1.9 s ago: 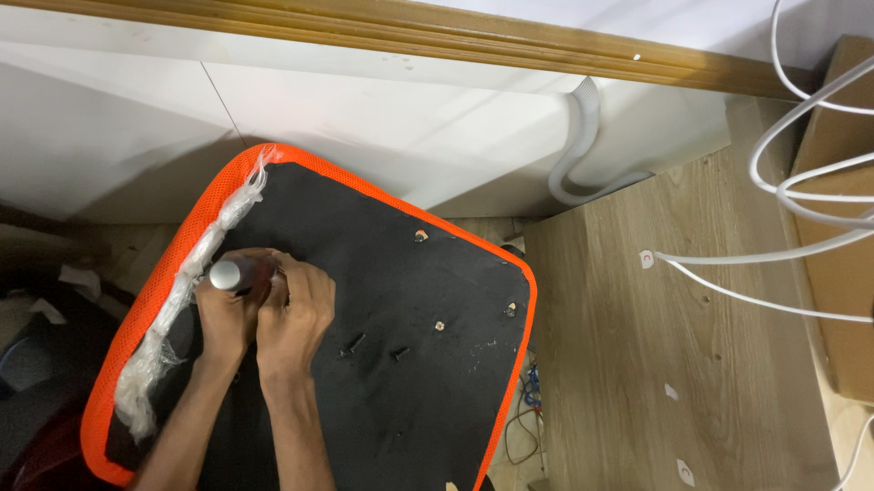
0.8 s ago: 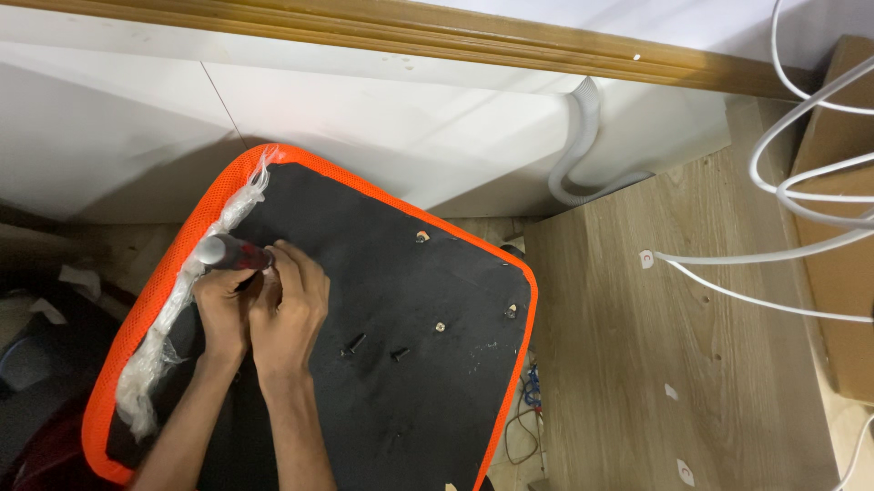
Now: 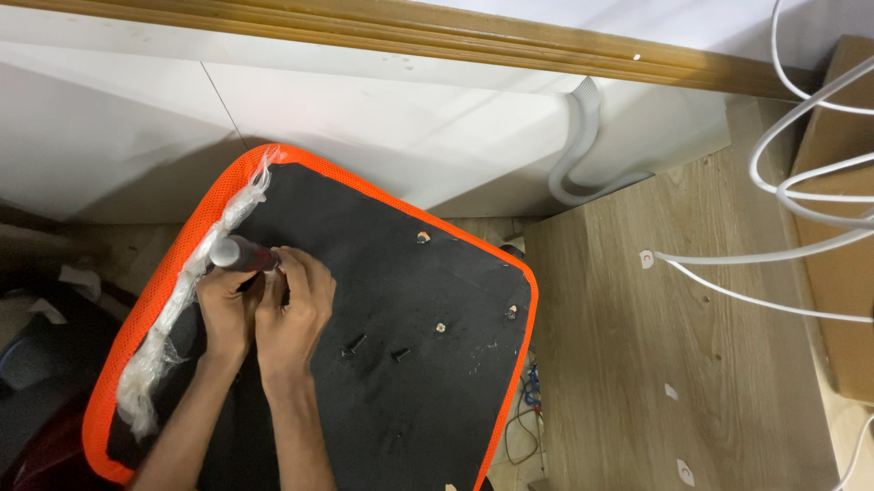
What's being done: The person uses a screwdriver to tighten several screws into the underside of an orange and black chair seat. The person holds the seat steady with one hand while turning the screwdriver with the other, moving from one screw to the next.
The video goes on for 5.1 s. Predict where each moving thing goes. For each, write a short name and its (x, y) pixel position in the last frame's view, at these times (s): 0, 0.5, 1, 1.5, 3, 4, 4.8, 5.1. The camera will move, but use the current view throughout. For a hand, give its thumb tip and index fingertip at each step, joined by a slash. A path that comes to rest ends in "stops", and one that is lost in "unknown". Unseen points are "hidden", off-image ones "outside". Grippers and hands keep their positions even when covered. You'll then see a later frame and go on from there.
red and black screwdriver with silver cap: (246, 255) (255, 264) (233, 276) (210, 257) (145, 293) (162, 278) (154, 290) (163, 280)
orange and black chair seat: (322, 334) (322, 334) (306, 332) (297, 331) (275, 331) stops
left hand: (266, 273)/(269, 260) (268, 271)/(269, 265) (247, 280)/(247, 266) (236, 274)/(231, 261) (194, 285)/(192, 279) (195, 285)/(196, 275) (194, 288)/(194, 285) (196, 282)/(197, 284)
right hand: (273, 269)/(277, 253) (280, 268)/(280, 263) (262, 279)/(250, 263) (246, 266)/(240, 259) (203, 275)/(203, 271) (207, 274)/(205, 272) (211, 283)/(198, 275) (199, 280)/(196, 270)

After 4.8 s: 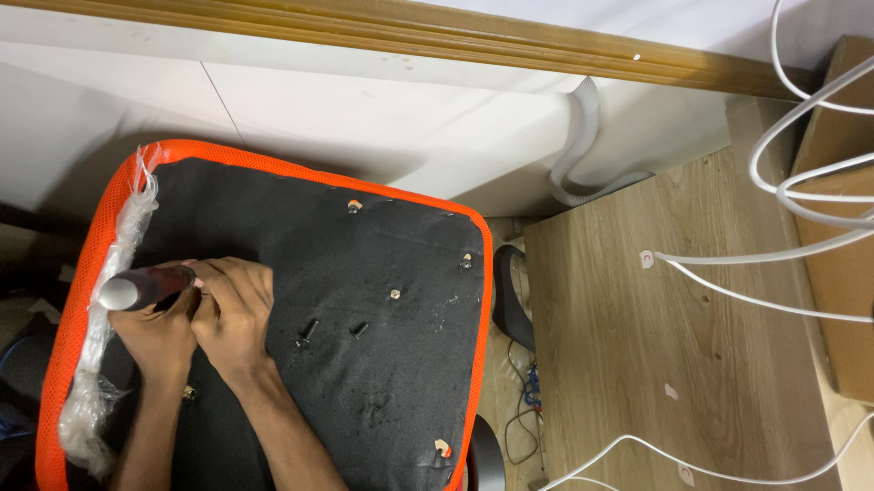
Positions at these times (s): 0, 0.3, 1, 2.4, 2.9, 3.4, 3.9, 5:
red and black screwdriver with silver cap: (150, 285) (158, 275) (150, 294) (126, 296) (137, 297) (125, 302) (144, 294) (92, 310)
orange and black chair seat: (272, 327) (272, 327) (272, 327) (272, 327) (260, 328) (247, 326) stops
left hand: (191, 284)/(190, 280) (192, 277)/(193, 279) (199, 278)/(194, 273) (194, 277)/(192, 272) (179, 289)/(176, 277) (156, 288)/(153, 284) (158, 293)/(163, 293) (154, 293)/(154, 296)
right hand: (208, 278)/(194, 271) (195, 275)/(192, 265) (211, 275)/(194, 269) (199, 276)/(187, 270) (181, 276)/(175, 273) (175, 285)/(161, 281) (168, 283)/(163, 273) (162, 285)/(157, 285)

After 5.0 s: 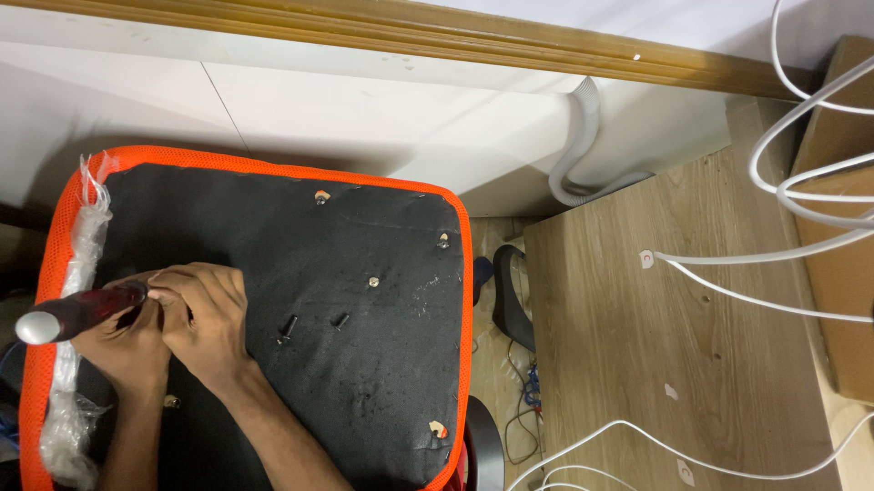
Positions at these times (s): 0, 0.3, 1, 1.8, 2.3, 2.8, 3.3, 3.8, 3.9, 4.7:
red and black screwdriver with silver cap: (90, 310) (98, 306) (128, 306) (95, 316) (84, 311) (96, 320) (91, 326) (104, 317) (94, 320) (116, 308)
right hand: (160, 285)/(155, 284) (163, 283)/(155, 284) (179, 282)/(167, 279) (169, 283)/(155, 283) (153, 288)/(148, 281) (169, 285)/(152, 281) (156, 286)/(147, 279) (170, 281)/(156, 279) (167, 284)/(153, 280) (181, 286)/(164, 275)

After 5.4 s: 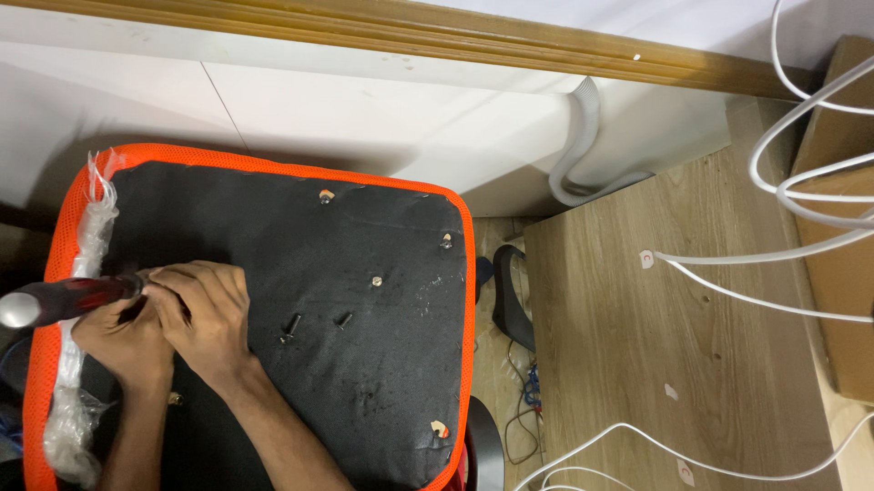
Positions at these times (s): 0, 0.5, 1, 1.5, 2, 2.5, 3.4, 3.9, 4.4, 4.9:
red and black screwdriver with silver cap: (79, 297) (82, 311) (96, 318) (100, 306) (113, 292) (95, 307) (374, 253) (439, 295) (423, 258) (330, 203)
black screw: hidden hidden hidden hidden hidden hidden (182, 275) (197, 291) (215, 311) (237, 334)
left hand: (155, 285)/(164, 291) (156, 286)/(160, 301) (161, 295)/(156, 289) (158, 289)/(154, 300) (163, 283)/(169, 290) (179, 274)/(169, 268) (192, 280)/(178, 270) (272, 310)/(272, 295) (279, 280)/(280, 264) (259, 227)/(258, 214)
right hand: (151, 283)/(154, 279) (168, 280)/(154, 279) (173, 283)/(157, 279) (162, 277)/(155, 272) (175, 279)/(155, 267) (164, 279)/(166, 278) (311, 272)/(303, 270) (377, 302)/(379, 296) (362, 264)/(365, 258) (300, 211)/(298, 202)

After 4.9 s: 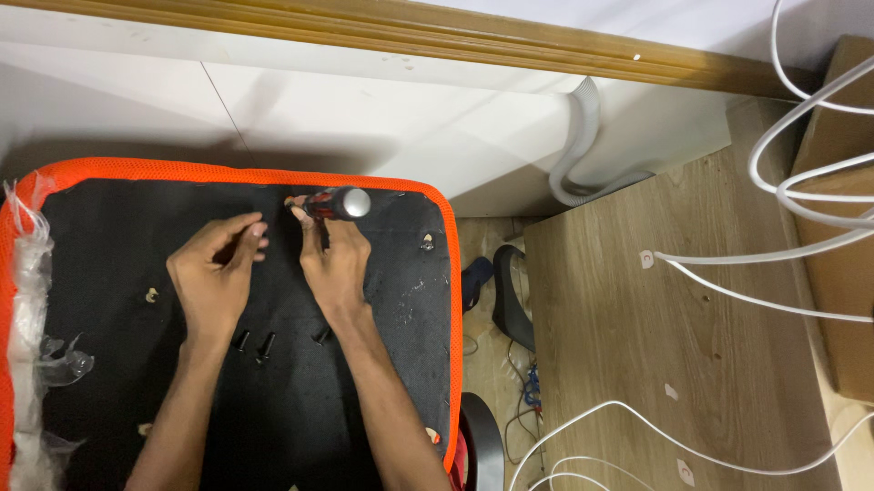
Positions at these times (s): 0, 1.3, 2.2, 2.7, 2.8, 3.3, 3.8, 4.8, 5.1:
red and black screwdriver with silver cap: (330, 203) (265, 220) (282, 202) (264, 204) (282, 206) (251, 208) (263, 202) (281, 214) (287, 221)
left hand: (260, 227)/(259, 214) (259, 218)/(257, 187) (298, 216)/(285, 183) (297, 214)/(281, 180) (294, 219)/(287, 184) (304, 208)/(261, 199) (288, 212)/(273, 178) (297, 224)/(260, 195) (294, 241)/(295, 196)
right hand: (301, 211)/(299, 202) (299, 216)/(281, 202) (287, 208)/(288, 197) (282, 205)/(283, 193) (282, 205)/(287, 190) (283, 206)/(285, 195) (294, 204)/(283, 189) (296, 207)/(295, 194) (306, 210)/(297, 196)

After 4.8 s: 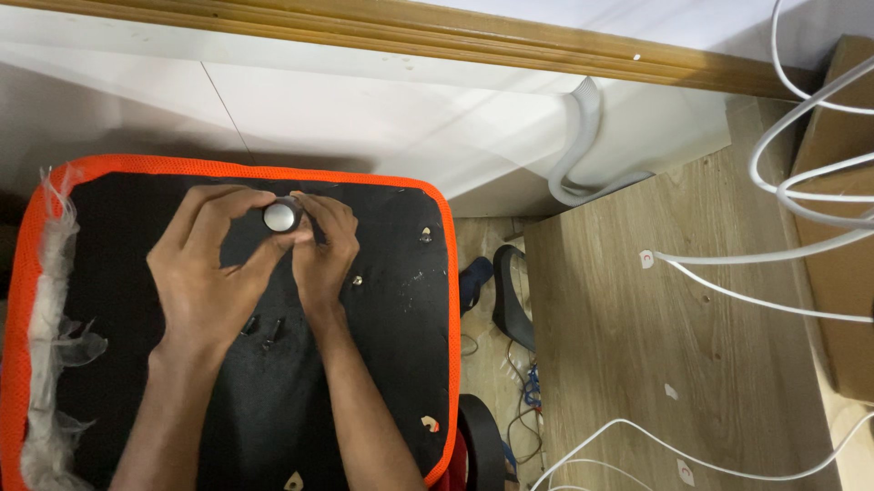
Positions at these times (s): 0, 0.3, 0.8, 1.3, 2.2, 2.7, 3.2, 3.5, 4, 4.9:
red and black screwdriver with silver cap: (283, 215) (289, 223) (276, 213) (298, 220) (300, 223) (298, 218) (292, 202) (312, 196) (280, 192) (302, 223)
left hand: (299, 226)/(263, 197) (296, 243)/(298, 198) (309, 227)/(264, 195) (307, 233)/(294, 181) (318, 242)/(295, 198) (328, 233)/(294, 188) (301, 211)/(280, 178) (257, 201)/(267, 176) (274, 194)/(279, 200) (295, 193)/(298, 190)
right hand: (297, 209)/(297, 195) (308, 212)/(298, 198) (283, 210)/(288, 194) (291, 218)/(293, 198) (290, 226)/(300, 197) (302, 222)/(296, 190) (289, 218)/(306, 177) (292, 205)/(307, 167) (252, 216)/(282, 164) (251, 223)/(287, 178)

